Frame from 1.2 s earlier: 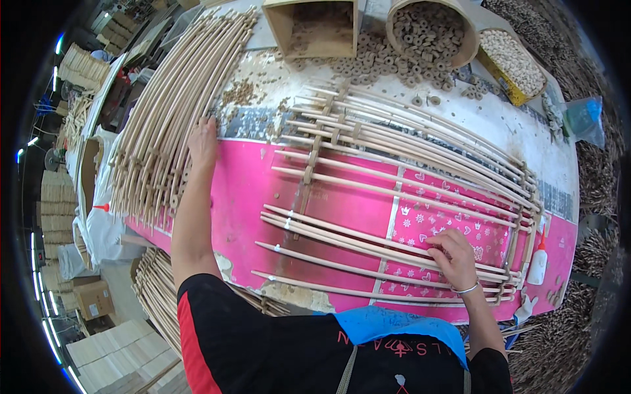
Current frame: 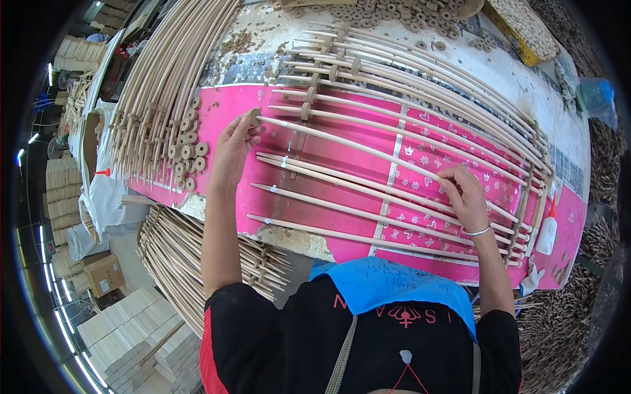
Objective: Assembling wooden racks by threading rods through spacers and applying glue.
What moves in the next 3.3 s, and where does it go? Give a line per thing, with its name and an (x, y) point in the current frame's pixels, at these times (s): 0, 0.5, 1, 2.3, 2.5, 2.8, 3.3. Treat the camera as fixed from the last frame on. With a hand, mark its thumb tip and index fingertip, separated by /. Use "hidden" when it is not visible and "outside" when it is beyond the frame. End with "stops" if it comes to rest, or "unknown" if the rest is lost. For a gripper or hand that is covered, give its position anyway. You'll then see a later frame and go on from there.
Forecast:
long pointed wooden rod: (396, 161) (400, 155) (407, 156) (415, 156) (415, 155) (436, 160) (411, 151)
brown spacer ring: (255, 117) (277, 123) (290, 129) (294, 129) (285, 126) (260, 125) (262, 127)
left hand: (244, 117)/(256, 111) (274, 123)/(255, 105) (274, 130)/(251, 101) (289, 138)/(290, 116) (282, 137)/(283, 116) (256, 133)/(260, 116) (259, 137)/(261, 117)
right hand: (443, 182)/(444, 178) (441, 174)/(447, 166) (442, 172)/(447, 166) (441, 167)/(445, 164) (443, 167)/(447, 164) (523, 187)/(534, 182) (539, 229)/(544, 228)

